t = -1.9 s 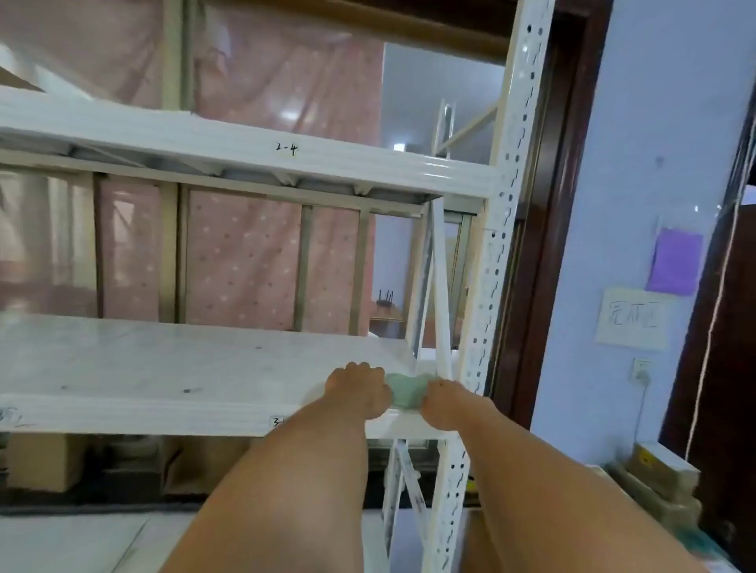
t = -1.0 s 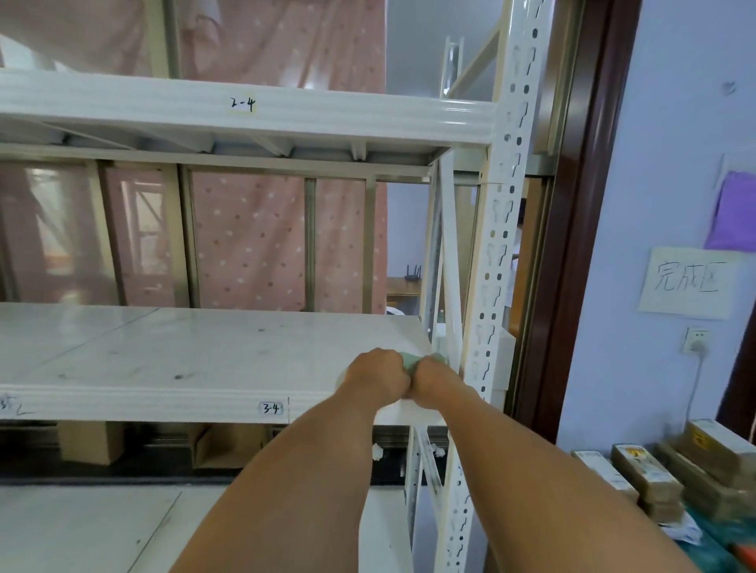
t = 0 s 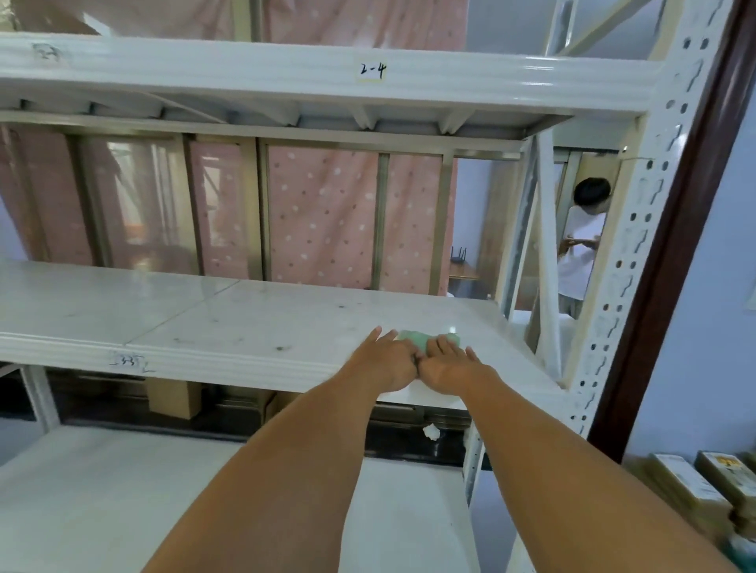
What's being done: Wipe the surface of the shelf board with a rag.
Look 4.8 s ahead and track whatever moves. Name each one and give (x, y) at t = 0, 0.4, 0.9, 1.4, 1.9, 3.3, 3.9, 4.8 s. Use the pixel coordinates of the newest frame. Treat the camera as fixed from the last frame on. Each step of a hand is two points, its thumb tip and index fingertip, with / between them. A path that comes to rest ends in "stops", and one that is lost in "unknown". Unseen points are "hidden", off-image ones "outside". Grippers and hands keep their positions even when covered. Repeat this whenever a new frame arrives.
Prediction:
light green rag: (422, 343) (352, 341) (245, 331) (178, 331) (176, 325) outside outside outside
left hand: (414, 356)/(425, 355) (332, 353)/(351, 345) (218, 349)/(245, 335) (148, 336)/(168, 331) (165, 332)/(178, 333) outside/(3, 315) outside outside
right hand: (416, 359)/(431, 335) (345, 353)/(367, 332) (224, 346)/(258, 324) (186, 337)/(205, 331) (174, 340)/(200, 320) outside/(21, 303) outside outside

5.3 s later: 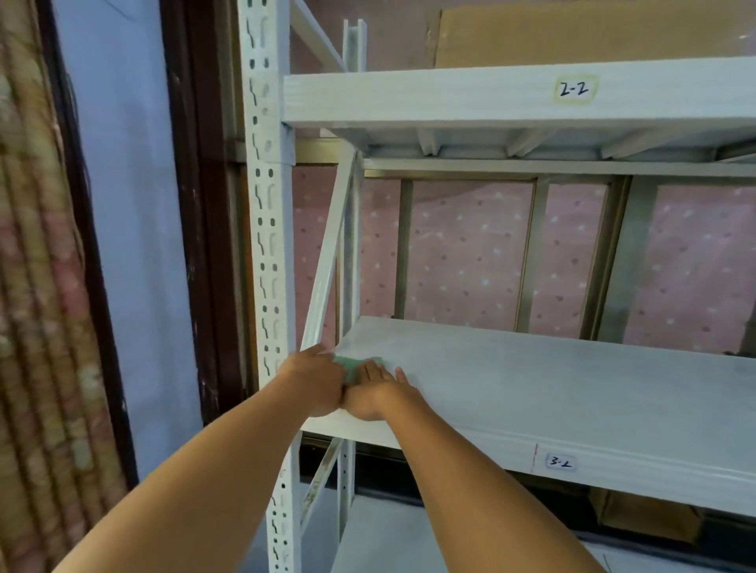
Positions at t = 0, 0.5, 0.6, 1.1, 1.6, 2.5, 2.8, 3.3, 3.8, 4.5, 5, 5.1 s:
light green rag: (351, 370) (339, 355) (332, 352) (337, 345) (339, 340) (358, 338) (364, 339) (363, 343) (410, 350) (530, 365) (642, 377) (663, 381)
left hand: (333, 391)/(335, 386) (313, 368)/(319, 349) (311, 369)/(318, 350) (311, 362)/(318, 348) (315, 354)/(333, 340) (372, 338)/(374, 349) (362, 353)/(364, 348) (365, 347)/(364, 346) (417, 362)/(414, 355) (540, 390)/(529, 375) (652, 416)/(636, 399) (679, 419)/(662, 400)
right hand: (336, 390)/(354, 358) (313, 388)/(321, 359) (308, 385)/(322, 353) (320, 371)/(332, 342) (326, 354)/(340, 334) (352, 360)/(358, 336) (356, 360)/(361, 336) (357, 361)/(361, 339) (409, 369)/(411, 345) (536, 385)/(526, 361) (661, 401)/(640, 375) (691, 407)/(666, 380)

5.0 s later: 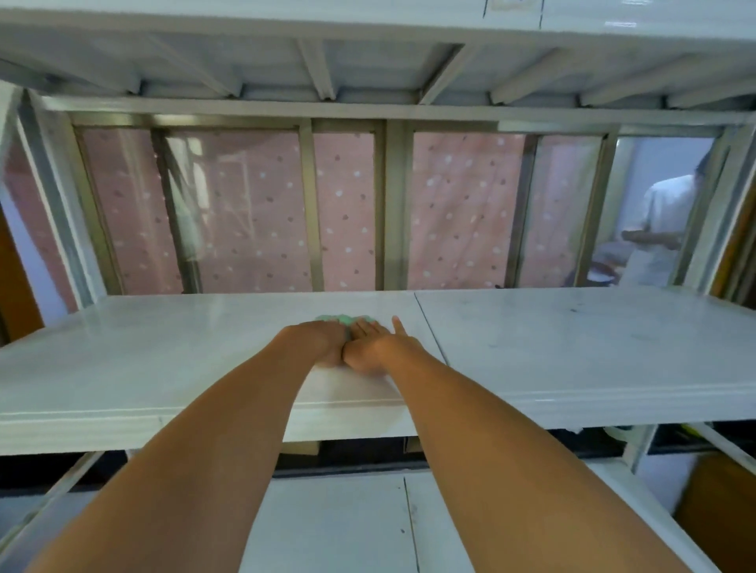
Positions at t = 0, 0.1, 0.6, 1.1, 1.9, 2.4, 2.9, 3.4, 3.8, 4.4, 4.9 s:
light green rag: (344, 323) (362, 323) (460, 324) (508, 322) (588, 315) (642, 314) (685, 315) (740, 312) outside (755, 308) (748, 305)
left hand: (346, 358)/(347, 344) (369, 357)/(368, 341) (451, 347)/(449, 346) (504, 344)/(498, 335) (588, 339)/(575, 327) (629, 328)/(635, 338) (680, 327)/(680, 326) (746, 331)/(729, 330) outside/(753, 330) outside/(748, 321) (750, 322)/(729, 306)
right hand: (348, 343)/(349, 320) (372, 345)/(371, 321) (478, 348)/(468, 343) (522, 346)/(505, 330) (603, 338)/(583, 325) (658, 332)/(634, 328) (706, 331)/(687, 326) outside/(746, 328) outside outside outside/(742, 321)

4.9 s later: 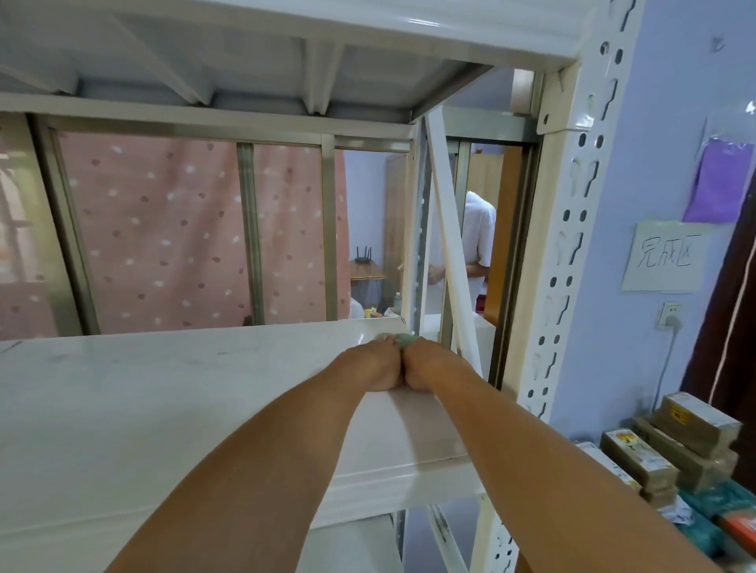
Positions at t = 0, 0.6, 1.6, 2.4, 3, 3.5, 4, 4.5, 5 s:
light green rag: (403, 341) (387, 334) (251, 344) (100, 356) outside outside outside outside outside
left hand: (394, 363)/(393, 343) (379, 347)/(383, 329) (242, 360)/(251, 347) (63, 367)/(92, 351) outside outside outside outside outside
right hand: (411, 373)/(403, 359) (387, 349)/(390, 332) (240, 368)/(236, 352) (85, 385)/(125, 349) outside outside outside outside outside

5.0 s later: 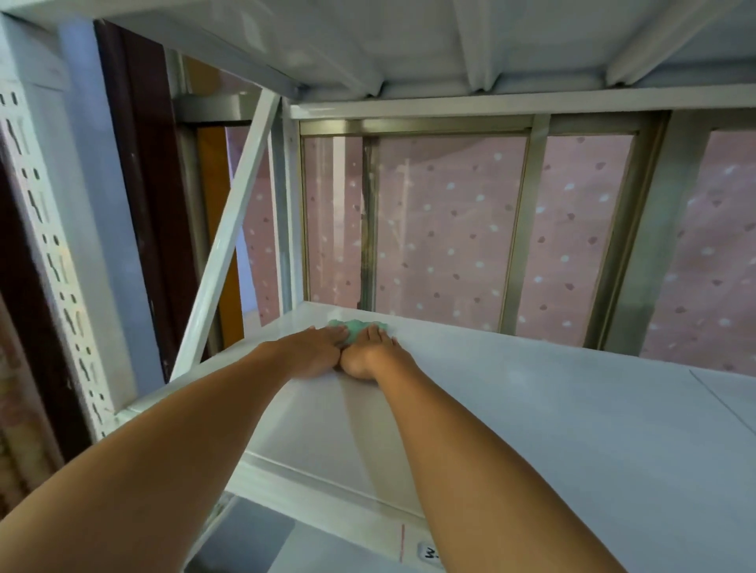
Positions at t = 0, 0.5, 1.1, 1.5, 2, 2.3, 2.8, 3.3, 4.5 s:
light green rag: (353, 330) (288, 321) (278, 311) (300, 307) (324, 302) (337, 299) (380, 309) (450, 325) (672, 366)
left hand: (345, 333)/(346, 329) (279, 333)/(285, 329) (259, 339)/(257, 337) (263, 319)/(272, 316) (300, 310)/(307, 308) (328, 309)/(332, 307) (374, 319)/(374, 320) (439, 329)/(436, 328) (659, 372)/(652, 367)
right hand: (340, 349)/(367, 320) (280, 339)/(302, 314) (275, 332)/(286, 316) (285, 325)/(289, 317) (322, 306)/(323, 306) (343, 302)/(345, 305) (386, 320)/(391, 315) (454, 333)/(456, 331) (691, 380)/(681, 371)

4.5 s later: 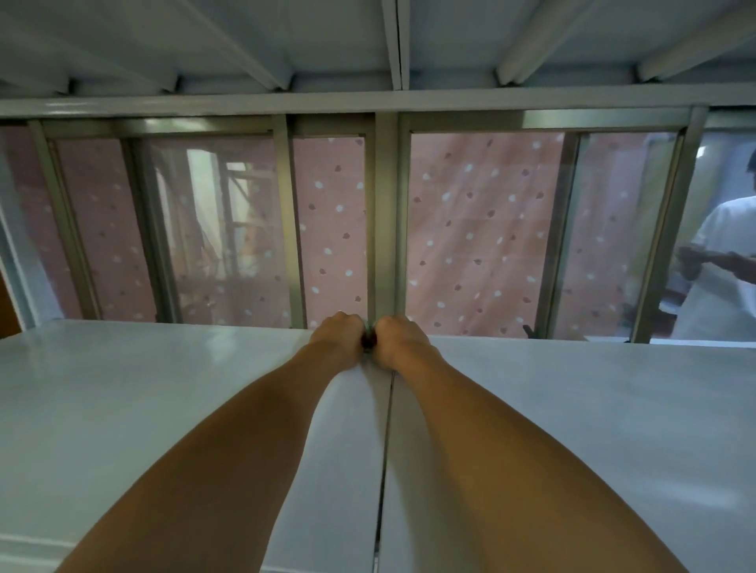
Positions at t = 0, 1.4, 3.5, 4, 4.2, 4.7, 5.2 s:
light green rag: (369, 334) (535, 343) outside outside outside outside outside
left hand: (357, 341)/(359, 337) (526, 350)/(528, 355) outside outside outside outside outside
right hand: (376, 344)/(378, 337) (551, 357)/(546, 352) outside outside outside outside outside

